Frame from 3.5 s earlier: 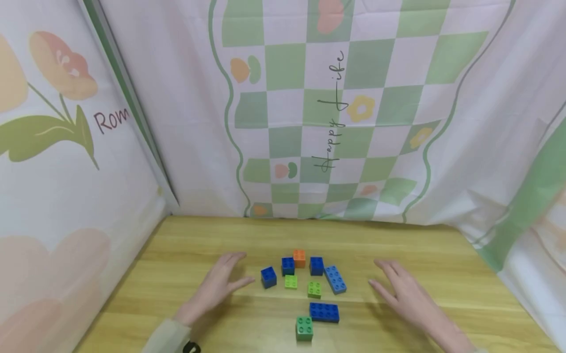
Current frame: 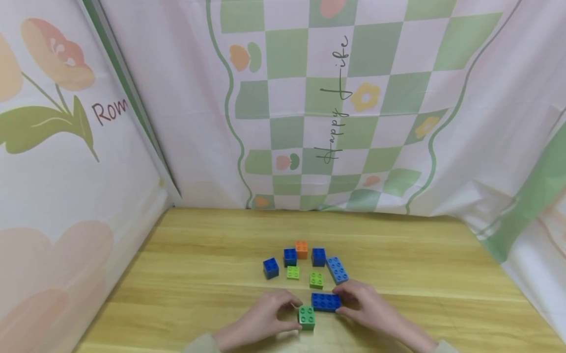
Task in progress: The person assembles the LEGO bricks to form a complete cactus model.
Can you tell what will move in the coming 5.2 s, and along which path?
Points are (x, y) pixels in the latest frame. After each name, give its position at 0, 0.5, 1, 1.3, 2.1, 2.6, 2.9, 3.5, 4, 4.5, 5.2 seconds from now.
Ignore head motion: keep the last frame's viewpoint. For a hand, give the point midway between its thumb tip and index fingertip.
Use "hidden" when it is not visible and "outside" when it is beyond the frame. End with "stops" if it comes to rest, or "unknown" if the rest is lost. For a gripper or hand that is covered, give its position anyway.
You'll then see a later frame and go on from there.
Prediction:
long dark blue brick: (325, 302) (325, 302) (324, 302) (325, 302) (328, 300) (329, 297) (328, 298) (321, 303) (318, 305) stops
right hand: (346, 302) (342, 303) (339, 301) (340, 303) (343, 300) (344, 298) (342, 299) (335, 304) (332, 306) (329, 307) (326, 307)

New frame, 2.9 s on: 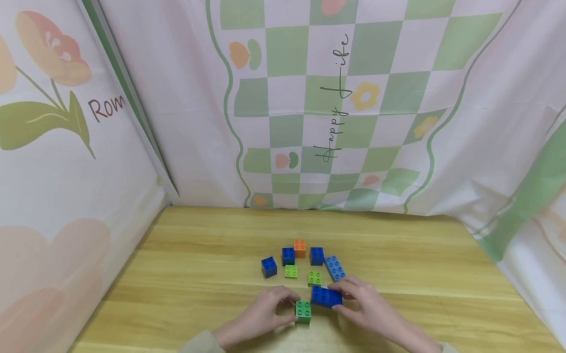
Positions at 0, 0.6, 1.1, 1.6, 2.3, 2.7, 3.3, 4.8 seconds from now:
long dark blue brick: (326, 297) (320, 302) (316, 304) (313, 306) stops
right hand: (341, 298) (334, 303) (330, 305) (327, 306) (324, 306) (323, 305) (323, 305) (318, 304)

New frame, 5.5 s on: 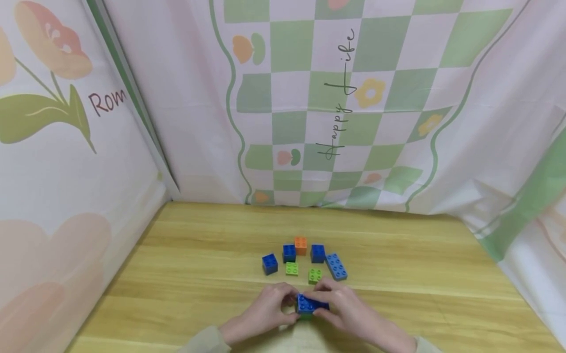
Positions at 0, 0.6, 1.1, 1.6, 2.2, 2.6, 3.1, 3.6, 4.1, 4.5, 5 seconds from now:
right hand: (319, 303) (319, 302) (319, 302) (319, 302) (320, 302) (322, 299) (332, 278) (331, 274) (327, 275) stops

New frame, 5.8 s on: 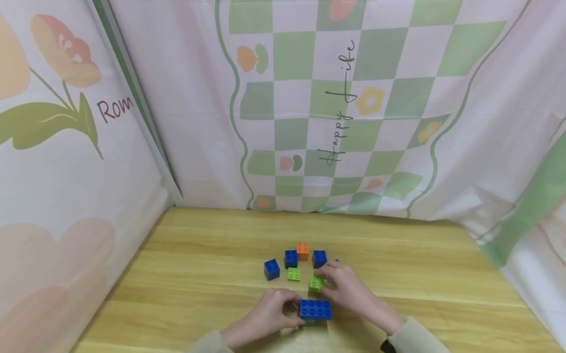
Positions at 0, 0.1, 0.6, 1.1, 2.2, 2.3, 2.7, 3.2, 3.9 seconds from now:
lime green square brick: (317, 282) (317, 282) (316, 284) (315, 288) (311, 302) stops
right hand: (328, 282) (328, 282) (327, 284) (326, 290) (320, 304) stops

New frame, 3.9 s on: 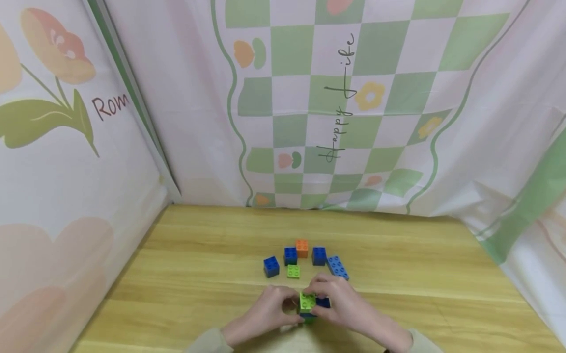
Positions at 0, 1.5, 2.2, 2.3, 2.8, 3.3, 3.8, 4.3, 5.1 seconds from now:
right hand: (317, 302) (317, 302) (317, 303) (317, 303) (317, 304) (320, 301) (327, 289) (340, 275) (353, 270)

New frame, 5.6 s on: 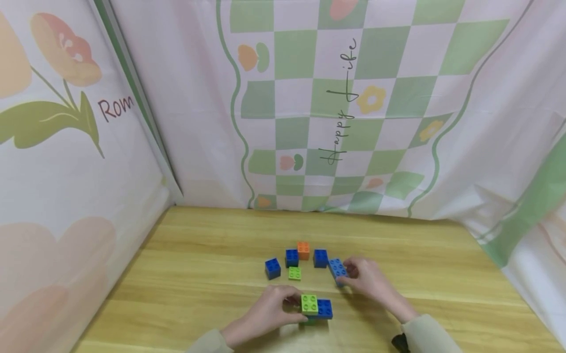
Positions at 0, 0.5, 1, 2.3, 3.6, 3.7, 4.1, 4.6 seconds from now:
long light blue brick: (339, 272) (340, 271) (339, 270) (342, 274) (327, 279) (325, 279) (317, 286) (310, 294)
right hand: (352, 274) (350, 276) (351, 276) (358, 278) (344, 282) (342, 283) (336, 289) (328, 297)

